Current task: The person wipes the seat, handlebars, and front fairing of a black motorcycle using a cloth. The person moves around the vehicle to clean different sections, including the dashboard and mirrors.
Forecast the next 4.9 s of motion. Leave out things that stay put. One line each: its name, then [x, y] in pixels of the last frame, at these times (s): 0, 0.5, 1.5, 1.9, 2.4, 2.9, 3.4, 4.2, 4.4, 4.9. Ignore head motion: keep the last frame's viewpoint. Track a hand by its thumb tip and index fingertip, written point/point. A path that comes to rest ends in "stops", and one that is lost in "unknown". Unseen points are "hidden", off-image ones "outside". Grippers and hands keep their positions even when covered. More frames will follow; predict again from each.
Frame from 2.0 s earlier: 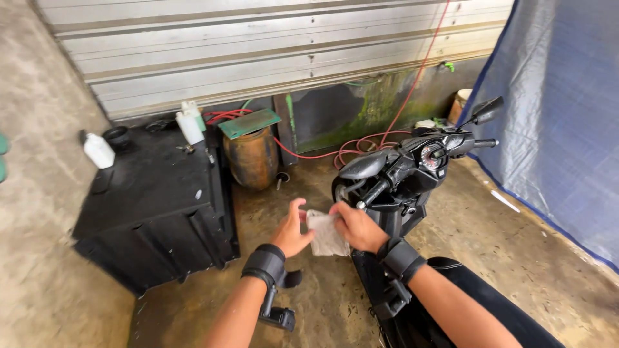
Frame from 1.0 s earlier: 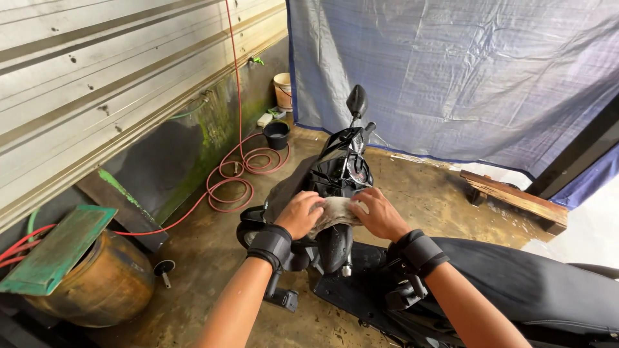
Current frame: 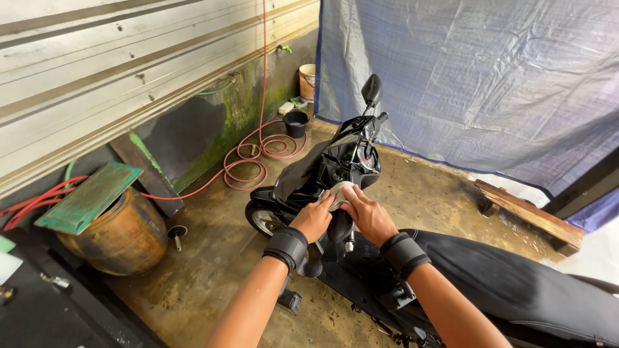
small light gray cloth: [339, 192] [347, 205] [347, 239] [306, 241] [227, 239] [195, 211] [219, 150] [346, 114] [379, 110] [386, 138]
left hand: [330, 213]/[332, 193] [337, 226]/[336, 204] [335, 262]/[335, 238] [295, 257]/[298, 234] [229, 257]/[219, 224] [179, 210]/[179, 201] [206, 144]/[207, 143] [338, 112]/[344, 108] [371, 111]/[378, 106] [375, 138]/[393, 128]
right hand: [344, 205]/[344, 187] [351, 226]/[350, 206] [352, 264]/[348, 242] [312, 260]/[307, 238] [225, 240]/[222, 229] [200, 211]/[209, 207] [226, 157]/[230, 151] [348, 118]/[356, 110] [384, 121]/[388, 107] [382, 149]/[393, 131]

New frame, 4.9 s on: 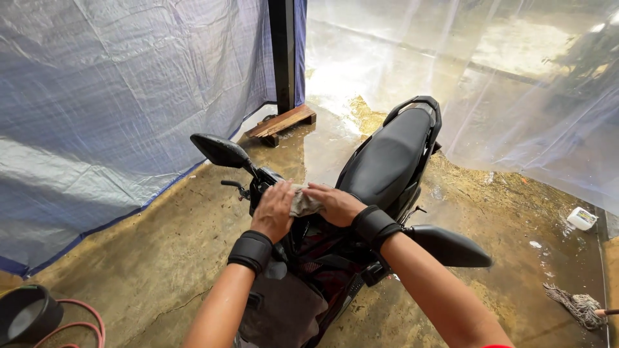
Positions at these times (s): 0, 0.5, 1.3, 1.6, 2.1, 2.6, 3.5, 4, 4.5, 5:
small light gray cloth: [304, 200] [306, 206] [295, 257] [293, 280] [345, 223] [354, 237] [342, 263] [333, 276] [333, 296] [377, 240]
left hand: [287, 212]/[290, 188] [291, 225]/[299, 205] [281, 275]/[291, 258] [277, 292]/[288, 276] [330, 232]/[342, 217] [334, 249]/[349, 233] [322, 279]/[334, 262] [310, 286]/[325, 273] [318, 294]/[320, 285] [359, 235]/[376, 220]
right hand: [321, 210]/[303, 190] [317, 227]/[306, 206] [307, 280]/[294, 262] [313, 300]/[298, 283] [363, 236]/[354, 219] [361, 258]/[359, 234] [355, 286]/[344, 261] [343, 302]/[333, 278] [347, 300]/[341, 289] [382, 256]/[376, 240]

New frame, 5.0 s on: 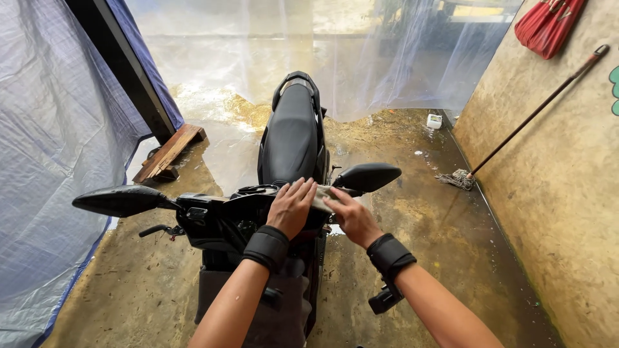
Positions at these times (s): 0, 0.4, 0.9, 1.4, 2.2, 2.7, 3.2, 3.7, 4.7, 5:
small light gray cloth: [324, 197] [324, 206] [323, 218] [334, 239] [335, 189] [327, 189] [337, 196] [328, 218] [317, 203] [308, 222]
left hand: [308, 202]/[315, 182] [314, 220]/[320, 201] [314, 235]/[320, 217] [328, 246]/[338, 229] [313, 235]/[293, 206] [318, 237]/[296, 207] [316, 237]/[295, 207] [299, 247]/[286, 210] [277, 251]/[277, 215] [274, 253]/[273, 218]
right hand: [334, 208]/[323, 198] [336, 217]/[327, 207] [335, 228]/[328, 225] [332, 257]/[336, 219] [337, 203]/[334, 200] [334, 199]/[324, 194] [339, 215]/[334, 200] [340, 231]/[332, 216] [318, 214]/[313, 193] [308, 235]/[297, 219]

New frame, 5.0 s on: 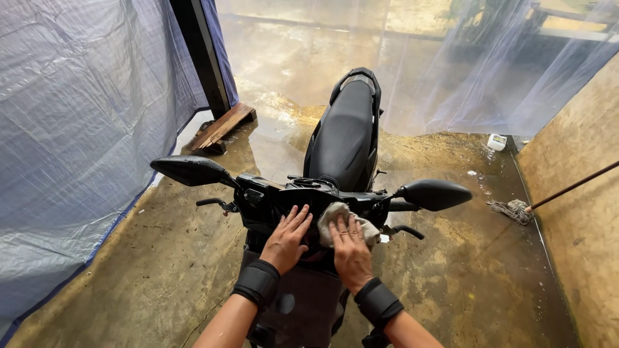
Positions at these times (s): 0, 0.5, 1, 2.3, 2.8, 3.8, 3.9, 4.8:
small light gray cloth: [343, 225] [308, 274] [271, 191] [328, 197] [287, 191] [325, 219] [339, 198] [330, 219]
left hand: [305, 248]/[311, 214] [257, 242]/[256, 209] [240, 246]/[244, 213] [269, 222]/[272, 192] [258, 221]/[262, 190] [260, 221]/[259, 190] [260, 221]/[259, 190] [265, 225]/[264, 191]
right hand: [341, 238]/[333, 220] [317, 282]/[306, 267] [285, 206]/[275, 183] [326, 215]/[330, 190] [283, 207]/[271, 187] [343, 230]/[326, 219] [350, 217]/[341, 196] [337, 240]/[336, 216]

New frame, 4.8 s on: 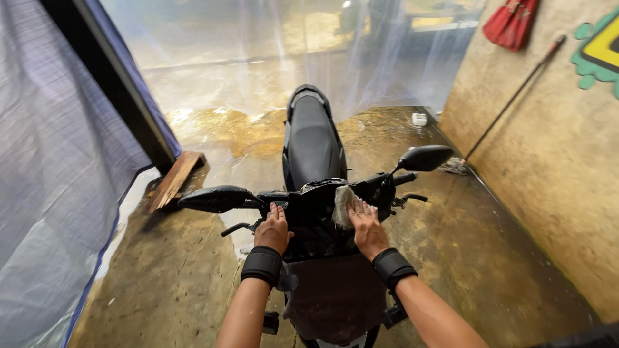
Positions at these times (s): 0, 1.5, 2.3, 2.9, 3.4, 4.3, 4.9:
small light gray cloth: [346, 206] [229, 294] [212, 298] hidden hidden [220, 298] [232, 262]
left hand: [291, 235]/[279, 205] [220, 303]/[217, 286] [236, 307]/[226, 308] [230, 308]/[218, 320] [210, 326]/[208, 328] [218, 300]/[213, 291] [218, 282]/[215, 274]
right hand: [359, 220]/[350, 201] [234, 302]/[235, 289] [221, 340]/[235, 332] [222, 329]/[241, 327] [221, 310]/[231, 308] [227, 310]/[222, 282] [246, 245]/[242, 241]

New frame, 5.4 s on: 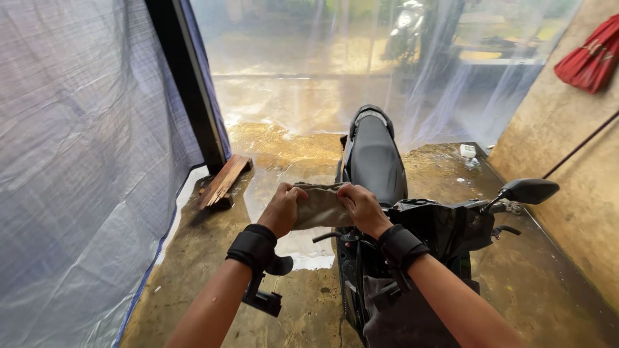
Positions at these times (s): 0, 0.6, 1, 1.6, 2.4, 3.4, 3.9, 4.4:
small light gray cloth: [320, 206] [327, 208] [323, 206] [328, 213] [350, 252] [340, 204] [346, 213] [381, 189]
left hand: [295, 200]/[302, 198] [324, 204]/[324, 195] [324, 219]/[326, 193] [318, 231]/[327, 201] [335, 253]/[329, 251] [336, 210]/[330, 189] [334, 220]/[324, 185] [332, 219]/[324, 186]
right hand: [340, 196]/[340, 192] [327, 203]/[330, 194] [323, 212]/[324, 191] [327, 231]/[328, 204] [358, 253]/[350, 242] [349, 217]/[342, 195] [362, 221]/[352, 212] [395, 197]/[391, 183]

